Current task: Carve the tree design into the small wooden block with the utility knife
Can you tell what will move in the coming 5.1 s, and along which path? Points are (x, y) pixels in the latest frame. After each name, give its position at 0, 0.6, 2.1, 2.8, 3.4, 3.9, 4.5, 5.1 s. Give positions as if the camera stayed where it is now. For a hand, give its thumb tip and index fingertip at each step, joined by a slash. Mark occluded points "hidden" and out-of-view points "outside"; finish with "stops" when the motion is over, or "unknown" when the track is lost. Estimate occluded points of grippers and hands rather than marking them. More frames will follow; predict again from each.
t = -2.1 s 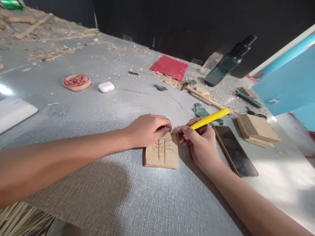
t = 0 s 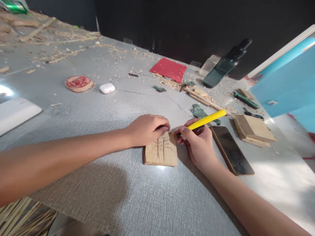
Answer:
yellow utility knife: (202, 122) (201, 122) (198, 122) (199, 122) (203, 123) (216, 179) (200, 194) (234, 156)
left hand: (167, 128)/(168, 133) (167, 128)/(167, 133) (167, 128)/(167, 133) (160, 126)/(167, 132) (158, 129)/(157, 135) (160, 131)/(157, 137) stops
right hand: (178, 125)/(186, 127) (177, 126)/(185, 127) (175, 127)/(183, 129) (176, 126)/(183, 127) (177, 128)/(184, 125) (170, 152)/(162, 143) (164, 156)/(155, 149) (186, 135)/(180, 135)

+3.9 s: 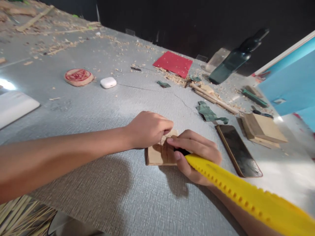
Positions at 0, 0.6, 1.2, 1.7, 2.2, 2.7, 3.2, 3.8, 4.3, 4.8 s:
yellow utility knife: (231, 187) (210, 200) (252, 160) (235, 139) (228, 141) (225, 140) (228, 130) (224, 129) (221, 125) (221, 126)
left hand: (164, 130)/(161, 136) (166, 132)/(161, 137) (164, 131)/(162, 137) (164, 128)/(167, 136) (181, 131)/(176, 130) (180, 128)/(172, 131) (175, 130)/(178, 127) (176, 131)/(174, 131) stops
right hand: (176, 153)/(168, 143) (169, 156)/(160, 148) (194, 135)/(188, 135) (191, 122)/(198, 118) (187, 126)/(197, 118) (188, 125)/(197, 114) (198, 120)/(197, 121) (197, 120)/(191, 120) (193, 118)/(191, 120) (189, 121)/(191, 116)

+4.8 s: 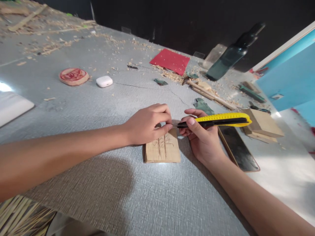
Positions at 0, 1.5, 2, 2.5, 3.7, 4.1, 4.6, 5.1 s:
yellow utility knife: (217, 121) (233, 139) (226, 139) (232, 168) (243, 162) (223, 121) (220, 119) (213, 121)
left hand: (171, 126)/(169, 128) (157, 117)/(160, 124) (160, 116)/(163, 123) (167, 117)/(181, 112) (167, 124)/(174, 123) (168, 119)/(170, 119) (165, 121)/(172, 118) (166, 122)/(173, 122)
right hand: (185, 118)/(187, 112) (188, 123)/(210, 107) (184, 122)/(203, 111) (183, 132)/(183, 128) (192, 131)/(189, 125) (197, 113)/(194, 117) (197, 115)/(192, 113) (183, 120)/(183, 125)

